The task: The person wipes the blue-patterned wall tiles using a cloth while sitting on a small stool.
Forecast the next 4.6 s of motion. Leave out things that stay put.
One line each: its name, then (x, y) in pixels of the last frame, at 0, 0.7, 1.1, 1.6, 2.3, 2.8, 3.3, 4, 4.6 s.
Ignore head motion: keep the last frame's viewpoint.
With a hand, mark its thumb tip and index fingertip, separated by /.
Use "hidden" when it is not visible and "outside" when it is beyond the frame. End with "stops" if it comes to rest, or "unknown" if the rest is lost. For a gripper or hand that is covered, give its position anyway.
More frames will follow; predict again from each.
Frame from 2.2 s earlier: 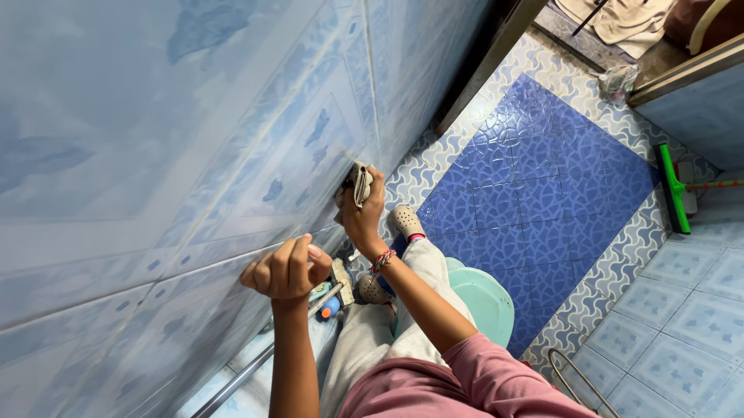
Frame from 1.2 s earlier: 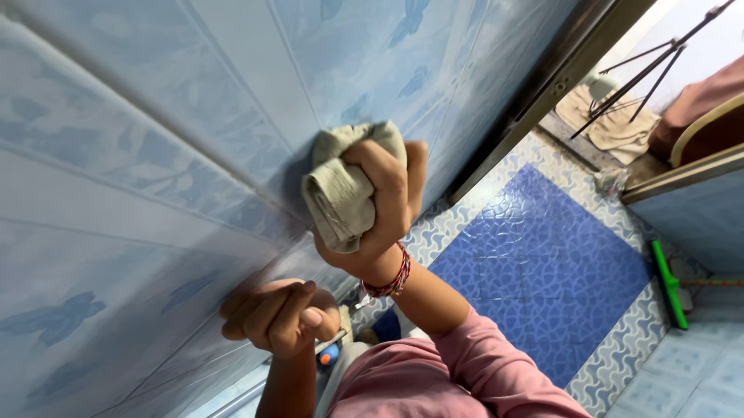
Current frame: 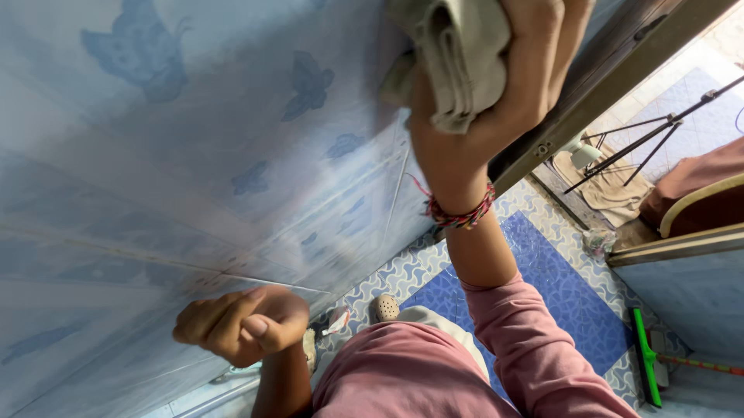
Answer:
beige cleaning cloth: (453, 56) (302, 242) (272, 208) (301, 244) (344, 232) (372, 225) (362, 224) (373, 206) (403, 203)
left hand: (247, 320)/(256, 299) (241, 324)/(247, 303) (224, 335)/(233, 311) (219, 300)/(218, 287) (264, 309)/(269, 297) (276, 299)/(279, 291) (281, 285)/(285, 277) (286, 287)/(288, 275) (294, 287)/(294, 276)
right hand: (419, 57)/(477, 10) (300, 218)/(282, 250) (285, 191)/(259, 204) (294, 238)/(288, 251) (322, 234)/(347, 220) (376, 219)/(378, 214) (353, 225)/(367, 212) (373, 208)/(388, 191) (409, 194)/(407, 187)

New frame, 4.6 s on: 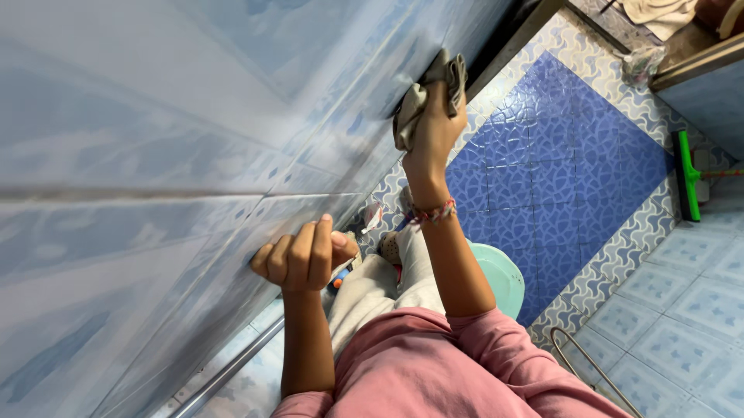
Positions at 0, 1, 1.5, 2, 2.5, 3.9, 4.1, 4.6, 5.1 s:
beige cleaning cloth: (430, 95) (371, 118) (323, 217) (311, 207) (325, 203) (319, 234) (296, 243) (257, 293) (179, 302)
left hand: (330, 231)/(326, 220) (317, 303)/(327, 246) (301, 354)/(302, 283) (257, 356)/(254, 311) (267, 328)/(254, 293) (259, 363)/(244, 324) (252, 369)/(237, 333) outside/(205, 374) (192, 406)/(206, 365)
right hand: (436, 81)/(432, 72) (312, 144)/(362, 97) (320, 199)/(313, 212) (298, 246)/(317, 191) (328, 188)/(328, 189) (300, 248)/(314, 220) (277, 278)/(292, 233) (259, 300)/(242, 283) (173, 306)/(148, 289)

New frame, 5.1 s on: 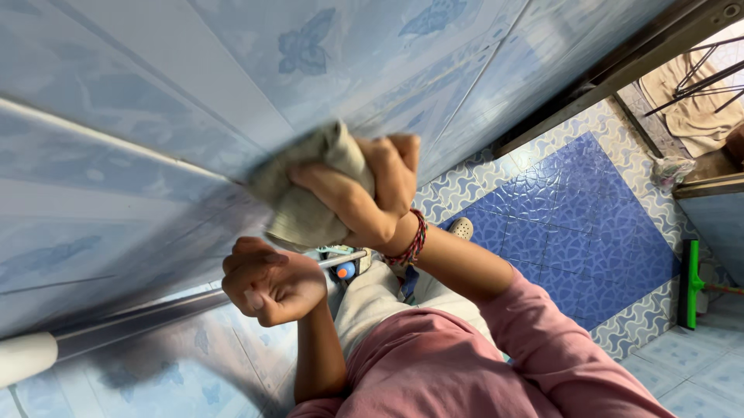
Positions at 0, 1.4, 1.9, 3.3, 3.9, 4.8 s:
beige cleaning cloth: (312, 188) (430, 178) (438, 166) (420, 181) (419, 190) (409, 198)
left hand: (250, 298)/(270, 269) (388, 230)/(390, 221) (411, 205)/(410, 194) (401, 198)/(395, 189) (385, 201)/(379, 188) unknown
right hand: (296, 193)/(305, 162) (398, 177)/(431, 176) (427, 170)/(445, 159) (422, 177)/(425, 176) (429, 180)/(420, 183) (415, 191)/(414, 189)

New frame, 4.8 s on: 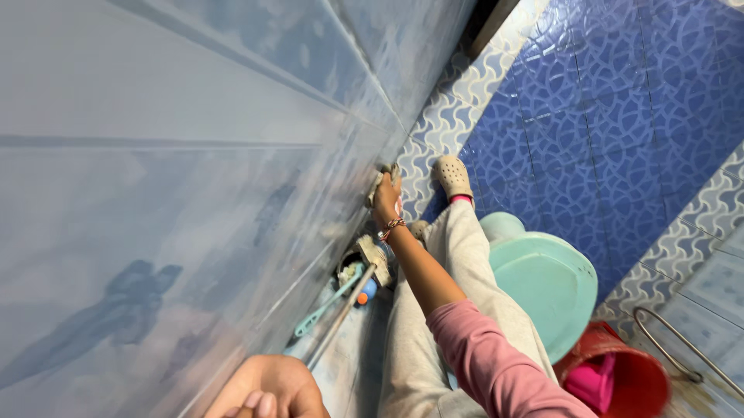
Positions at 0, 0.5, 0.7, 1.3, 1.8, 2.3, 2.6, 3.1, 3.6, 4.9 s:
beige cleaning cloth: (382, 182) (351, 226) (356, 210) (380, 188) (382, 152) (405, 123) (367, 124) (382, 151) (308, 186) outside
right hand: (385, 170)/(382, 166) (351, 211)/(349, 212) (356, 200)/(355, 205) (383, 161)/(377, 169) (381, 137)/(389, 121) (412, 99)/(408, 102) (371, 107)/(371, 101) (390, 128)/(391, 125) (327, 179)/(314, 129) outside

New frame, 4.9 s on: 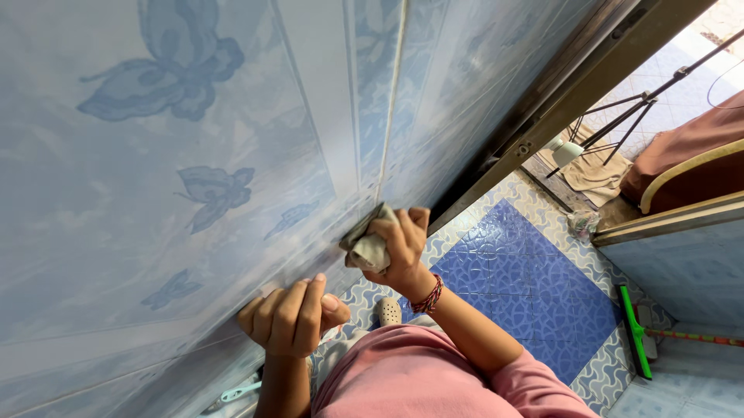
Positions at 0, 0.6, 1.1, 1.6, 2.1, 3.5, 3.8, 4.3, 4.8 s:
beige cleaning cloth: (370, 240) (373, 207) (371, 230) (343, 167) (326, 247) (200, 308) (244, 326) (123, 391) (219, 315)
left hand: (321, 294)/(319, 279) (310, 296)/(307, 279) (307, 293)/(305, 279) (311, 294)/(308, 280) (299, 296)/(299, 284) (318, 320)/(311, 291) (312, 387)/(301, 336) (244, 413)/(228, 354) outside/(198, 409)
right hand: (355, 249)/(377, 222) (333, 231)/(380, 189) (350, 234)/(370, 221) (289, 183)/(341, 145) (316, 248)/(323, 235) (213, 290)/(177, 295) (256, 302)/(223, 325) (122, 376)/(85, 389) (236, 291)/(208, 312)

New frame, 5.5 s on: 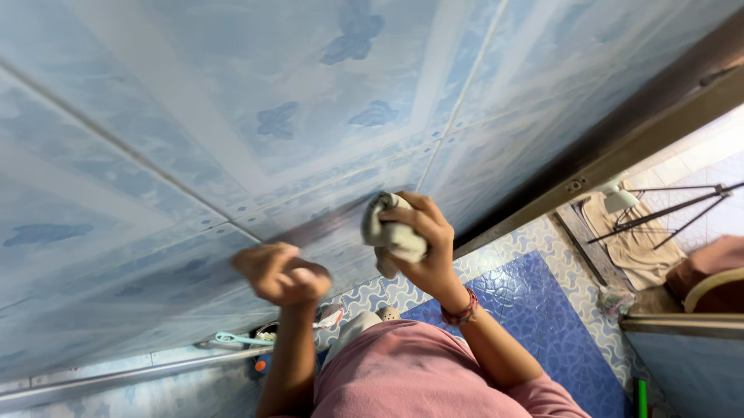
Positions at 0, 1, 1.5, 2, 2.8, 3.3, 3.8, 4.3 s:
beige cleaning cloth: (391, 230) (471, 234) (492, 210) (579, 105) outside (460, 103) outside (470, 83)
left hand: (301, 269)/(292, 251) (440, 229)/(435, 200) (434, 229)/(469, 205) (428, 228)/(434, 193) (440, 183)/(450, 163) (441, 183)/(440, 170) (425, 178)/(433, 163) (420, 174)/(428, 161)
right hand: (383, 242)/(386, 215) (513, 232)/(498, 221) (481, 236)/(481, 209) (553, 143)/(605, 129) (552, 6)/outside (447, 122)/(459, 90) outside (443, 111)/(460, 76)

